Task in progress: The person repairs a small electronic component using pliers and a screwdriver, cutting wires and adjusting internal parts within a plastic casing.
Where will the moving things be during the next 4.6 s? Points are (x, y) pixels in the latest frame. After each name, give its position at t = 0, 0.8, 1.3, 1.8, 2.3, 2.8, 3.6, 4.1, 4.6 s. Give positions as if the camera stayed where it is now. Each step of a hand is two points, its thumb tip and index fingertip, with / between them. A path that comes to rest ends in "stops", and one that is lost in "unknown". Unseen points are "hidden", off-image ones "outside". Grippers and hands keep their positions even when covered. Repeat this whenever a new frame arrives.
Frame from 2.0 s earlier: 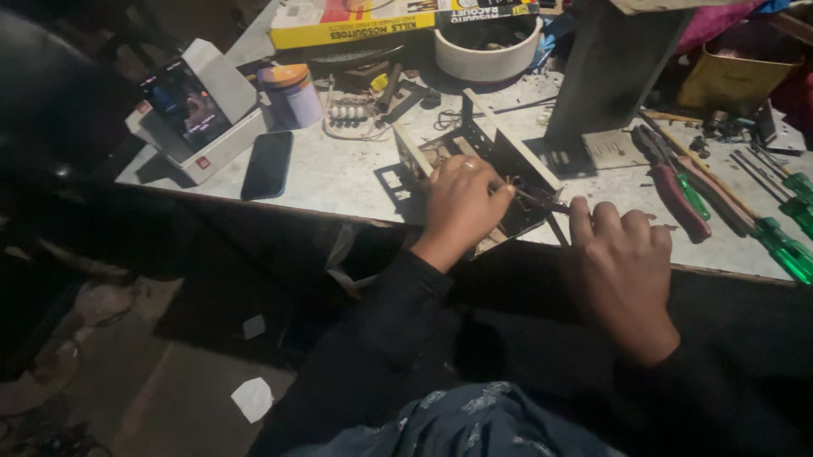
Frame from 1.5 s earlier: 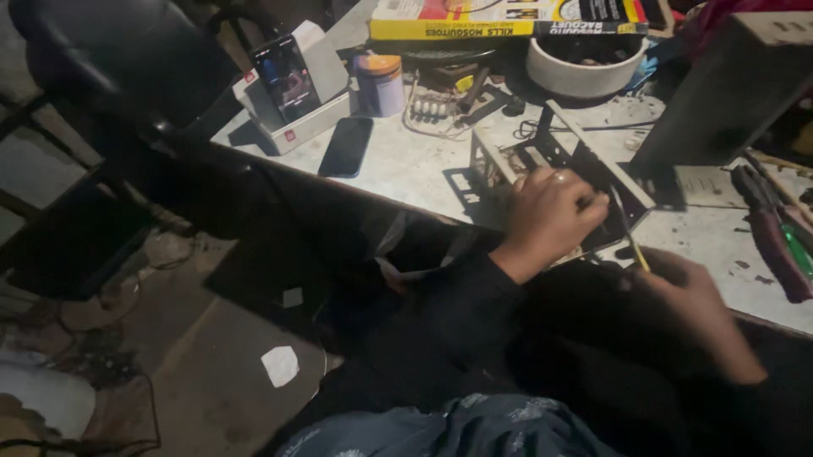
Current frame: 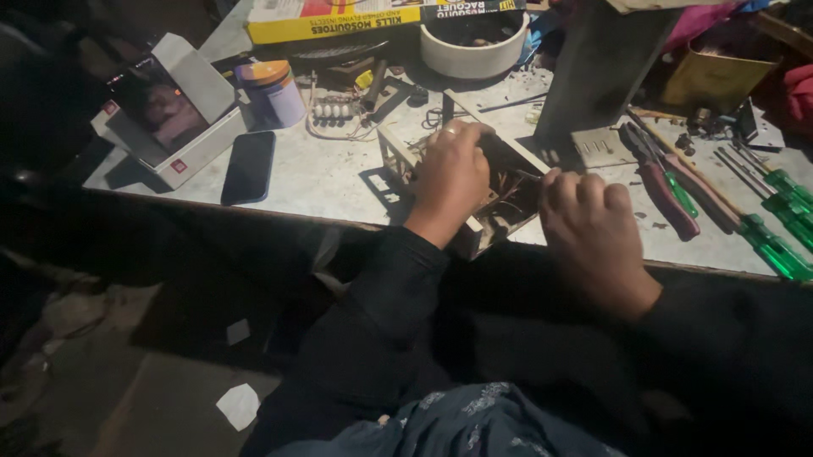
yellow and red handled needle-nose pliers: (539, 179) (544, 197) (539, 189) (527, 179) (522, 176) (526, 187) (581, 253) (596, 231) (603, 232)
open casing with transformer and wires: (465, 171) (458, 172) (466, 166) (466, 163) (471, 160) (476, 159) (477, 161) (484, 165) (484, 165)
left hand: (477, 149)/(488, 130) (487, 160)/(486, 148) (503, 168)/(487, 161) (499, 166)/(492, 167) (504, 173)/(497, 168) (505, 181)/(490, 171) (509, 170)/(495, 148) (621, 248)/(589, 251) (613, 232)/(591, 223)
right hand: (560, 212)/(560, 171) (559, 227)/(564, 199) (563, 212)/(569, 185) (535, 221)/(554, 204) (522, 227)/(554, 183) (517, 248)/(563, 197) (582, 291)/(589, 258) (582, 300)/(616, 234) (588, 302)/(616, 238)

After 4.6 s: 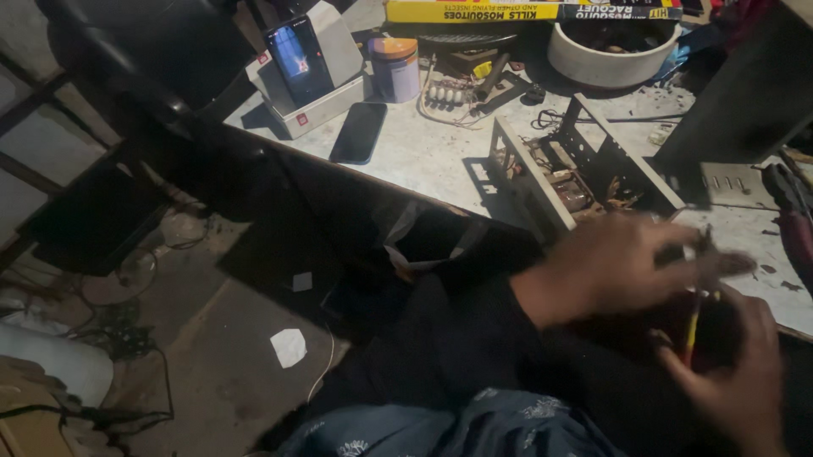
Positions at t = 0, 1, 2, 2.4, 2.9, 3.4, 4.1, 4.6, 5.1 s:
yellow and red handled needle-nose pliers: (703, 279) (646, 260) (656, 258) (659, 259) (648, 240) (662, 219) (644, 227) (664, 235) (652, 235)
open casing with transformer and wires: (583, 178) (581, 166) (576, 162) (578, 166) (572, 171) (578, 164) (578, 163) (568, 167) (567, 171)
left hand: (720, 278)/(691, 264) (622, 193)/(612, 174) (616, 189)/(609, 175) (618, 183)/(616, 172) (601, 174)/(602, 162) (615, 175)/(604, 167) (610, 183)/(604, 173) (612, 190)/(604, 175) (605, 189)/(597, 179)
right hand: (661, 351)/(715, 291) (634, 333)/(682, 284) (644, 333)/(696, 288) (643, 328)/(697, 282) (659, 291)/(693, 257) (695, 274)/(715, 227) (648, 259)/(647, 253) (666, 288)/(706, 251) (666, 282)/(697, 245)

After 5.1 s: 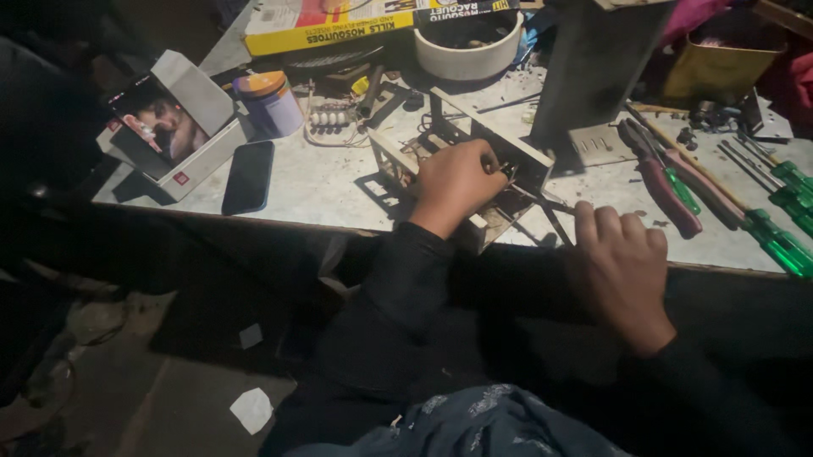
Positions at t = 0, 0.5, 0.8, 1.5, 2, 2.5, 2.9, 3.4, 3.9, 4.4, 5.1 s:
yellow and red handled needle-nose pliers: (550, 207) (547, 206) (548, 208) (542, 210) (550, 209) (535, 214) (544, 218) (536, 198) (552, 188) (530, 199) (532, 198)
open casing with transformer and wires: (460, 169) (458, 170) (458, 168) (457, 169) (456, 169) (458, 169) (458, 170) (471, 159) stops
left hand: (500, 175)/(492, 167) (500, 180)/(488, 170) (502, 184)/(491, 175) (499, 178)/(487, 171) (503, 180)/(491, 171) (499, 187)/(489, 177) (495, 192)/(487, 184) (511, 181)/(499, 170) (511, 177)/(503, 165) (513, 171)/(499, 161) (524, 160)/(497, 138)
right hand: (573, 246)/(587, 207) (566, 247)/(575, 214) (570, 266)/(592, 215) (572, 247)/(576, 212) (568, 238)/(567, 210) (571, 249)/(569, 218) (573, 255)/(580, 220) (566, 220)/(567, 194) (584, 220)/(593, 201) (559, 221)/(566, 219) (558, 222)/(574, 224)

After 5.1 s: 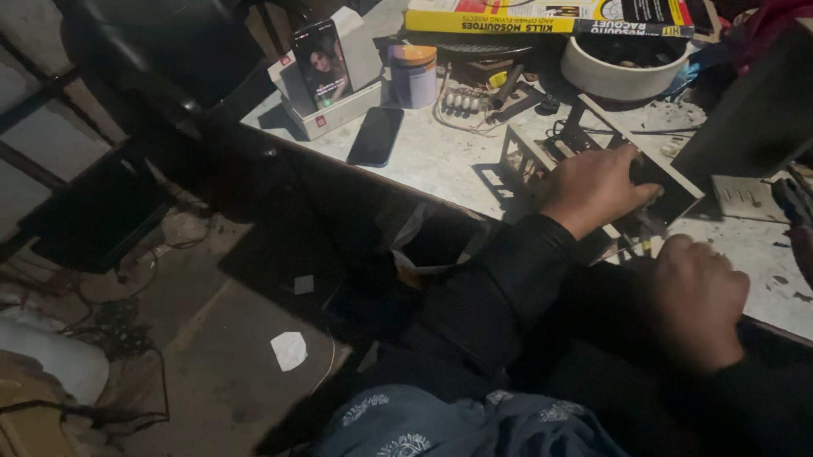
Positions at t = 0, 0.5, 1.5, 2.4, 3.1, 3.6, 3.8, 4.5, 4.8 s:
yellow and red handled needle-nose pliers: (649, 232) (655, 245) (647, 274) (651, 288) (668, 283) (658, 293) (638, 299) (683, 322) (664, 318)
open casing with transformer and wires: (601, 176) (599, 177) (609, 189) (613, 193) (613, 178) stops
left hand: (660, 191)/(633, 162) (631, 158)/(622, 139) (627, 228)/(626, 203) (625, 248)/(628, 210) (626, 199)/(630, 196) (622, 208)/(618, 193) (624, 203)/(625, 184) (686, 310)/(679, 302) (672, 299)/(670, 303)
right hand: (671, 264)/(689, 271) (659, 266)/(663, 262) (652, 290)/(644, 289) (646, 344)/(655, 320) (668, 336)/(650, 317) (661, 346)/(623, 310) (641, 335)/(602, 302) (687, 350)/(649, 327) (669, 360)/(623, 323)

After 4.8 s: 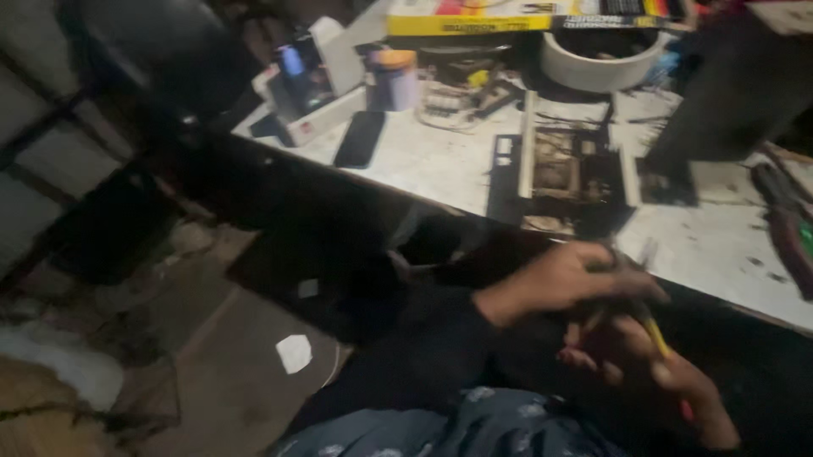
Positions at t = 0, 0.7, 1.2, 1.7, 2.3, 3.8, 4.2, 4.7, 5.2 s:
yellow and red handled needle-nose pliers: (631, 300) (606, 279) (602, 276) (600, 274) (586, 287) (538, 249) (535, 247) (537, 255) (595, 246)
left hand: (630, 279)/(635, 284) (579, 194)/(581, 185) (583, 186)/(576, 171) (593, 160)/(583, 143) (531, 165)/(522, 157) (522, 192)/(518, 167) (524, 196)/(518, 169) (523, 196)/(517, 169) (520, 189)/(533, 163)
right hand: (637, 341)/(599, 309) (596, 327)/(586, 301) (596, 319)/(584, 300) (597, 317)/(583, 298) (589, 331)/(574, 306) (537, 295)/(557, 271) (561, 276)/(536, 285) (556, 314)/(569, 264) (596, 284)/(566, 264)

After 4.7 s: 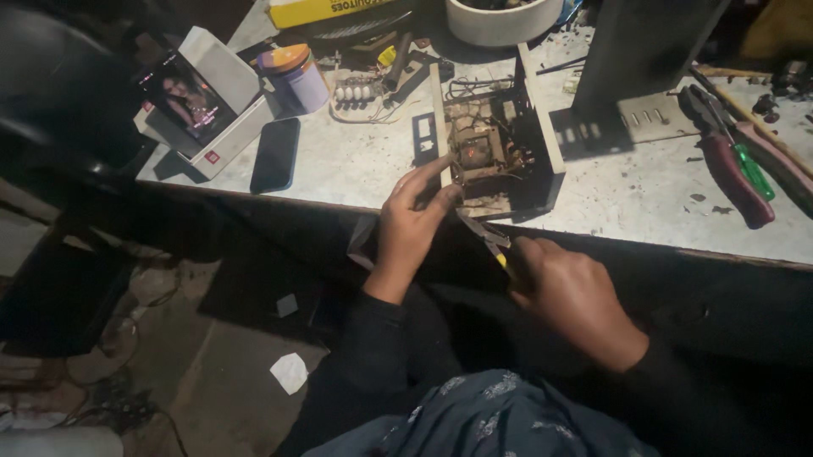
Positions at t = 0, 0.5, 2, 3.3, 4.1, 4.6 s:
yellow and red handled needle-nose pliers: (490, 240) (546, 217) (478, 209) (474, 226) (486, 232) (488, 226)
left hand: (456, 189)/(445, 159) (451, 181)/(458, 151) (457, 151)/(454, 144) (443, 162)/(460, 127) (453, 162)/(462, 136) (452, 162)/(465, 134)
right hand: (521, 297)/(524, 241) (554, 259)/(523, 240) (492, 237)/(477, 247) (480, 270)/(494, 241) (495, 260)/(492, 261) (507, 251)/(492, 256)

